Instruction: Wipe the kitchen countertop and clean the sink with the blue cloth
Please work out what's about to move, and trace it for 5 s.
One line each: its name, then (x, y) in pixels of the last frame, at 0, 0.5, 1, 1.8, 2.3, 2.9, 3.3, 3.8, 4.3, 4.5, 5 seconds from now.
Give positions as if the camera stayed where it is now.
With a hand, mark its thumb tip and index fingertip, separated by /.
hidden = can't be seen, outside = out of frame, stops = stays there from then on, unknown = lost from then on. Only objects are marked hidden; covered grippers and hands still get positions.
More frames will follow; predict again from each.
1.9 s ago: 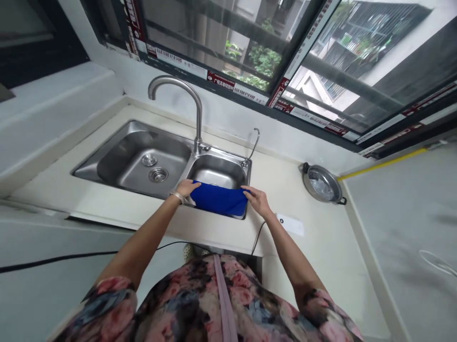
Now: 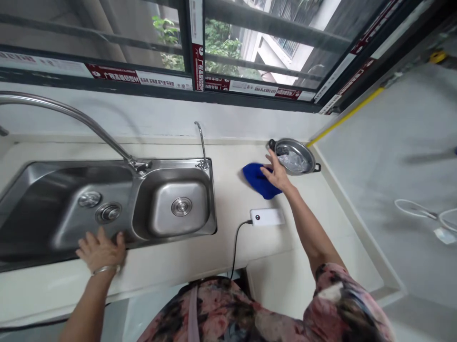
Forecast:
blue cloth: (261, 180) (265, 172) (222, 194) (214, 156) (217, 179) (205, 190) (173, 163) (162, 165) (163, 167) (168, 169) (193, 169)
left hand: (121, 234)/(102, 225) (124, 237)/(109, 228) (123, 239)/(119, 235) (122, 241)/(117, 237) (123, 242)/(118, 237) (124, 244)/(119, 237) (124, 245)/(120, 237) (124, 246)/(120, 237) (123, 246)/(118, 238) (122, 245)/(117, 238) (121, 243)/(117, 237)
right hand: (267, 164)/(271, 153) (256, 174)/(262, 167) (221, 208)/(212, 198) (213, 165)/(208, 154) (213, 196)/(210, 187) (197, 193)/(196, 189) (179, 171)/(180, 157) (161, 173)/(151, 166) (159, 179)/(152, 170) (166, 177)/(159, 170) (187, 174)/(191, 164)

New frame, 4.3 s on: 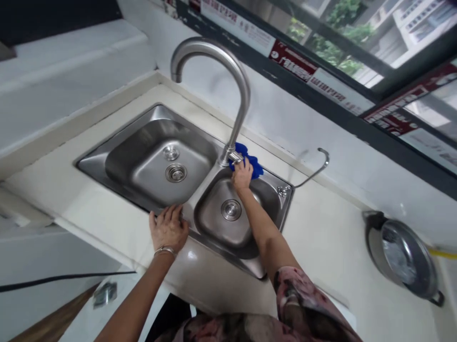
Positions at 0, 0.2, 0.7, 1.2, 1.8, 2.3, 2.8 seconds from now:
blue cloth: (245, 162) (248, 167) (269, 182) (259, 216) (308, 187) (298, 200) (256, 190)
right hand: (235, 171)/(233, 158) (243, 174)/(239, 162) (262, 183)/(270, 175) (261, 214)/(261, 208) (302, 195)/(300, 180) (282, 207)/(282, 201) (274, 186)/(273, 172)

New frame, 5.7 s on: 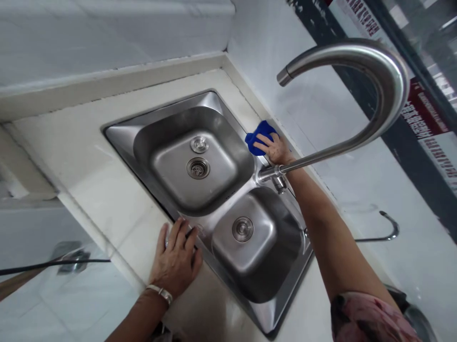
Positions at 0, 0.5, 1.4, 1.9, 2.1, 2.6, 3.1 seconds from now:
blue cloth: (261, 139) (300, 179) (239, 192) (267, 192) (265, 190) (243, 199) (256, 176)
left hand: (200, 247)/(198, 229) (200, 247)/(198, 228) (189, 240)/(186, 220) (151, 216)/(131, 197) (154, 216)/(134, 197) (159, 213)/(133, 195) (161, 214)/(133, 195)
right hand: (267, 150)/(253, 145) (288, 190)/(280, 180) (232, 215)/(237, 189) (263, 207)/(273, 186) (260, 193)/(272, 181) (240, 209)/(244, 184) (252, 193)/(249, 174)

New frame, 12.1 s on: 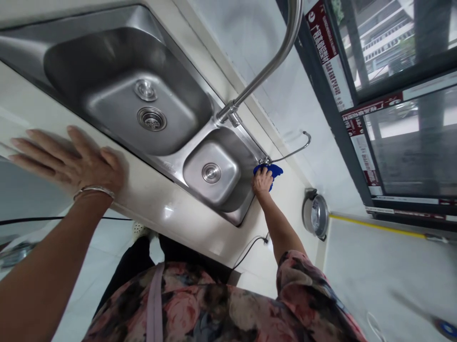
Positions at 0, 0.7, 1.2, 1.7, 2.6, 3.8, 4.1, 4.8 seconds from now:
blue cloth: (267, 173) (250, 146) (252, 159) (246, 169) (230, 128) (213, 112) (211, 118) (214, 125)
left hand: (118, 159)/(72, 129) (109, 153)/(71, 133) (109, 150)/(70, 134) (110, 151)/(71, 132) (110, 151)/(71, 129) (106, 151)/(68, 129) stops
right hand: (255, 176)/(258, 170) (246, 158)/(253, 145) (250, 173)/(253, 161) (252, 167)/(251, 164) (219, 135)/(230, 127) (213, 123)/(211, 108) (213, 131)/(211, 115) (213, 138)/(214, 124)

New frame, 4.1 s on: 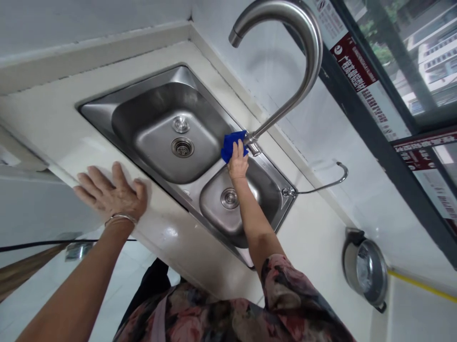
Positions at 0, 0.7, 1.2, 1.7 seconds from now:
blue cloth: (233, 146) (235, 155) (235, 151) (215, 174)
right hand: (234, 159)/(234, 143) (233, 167)/(235, 153) (233, 164)/(237, 148) (228, 174)/(222, 166)

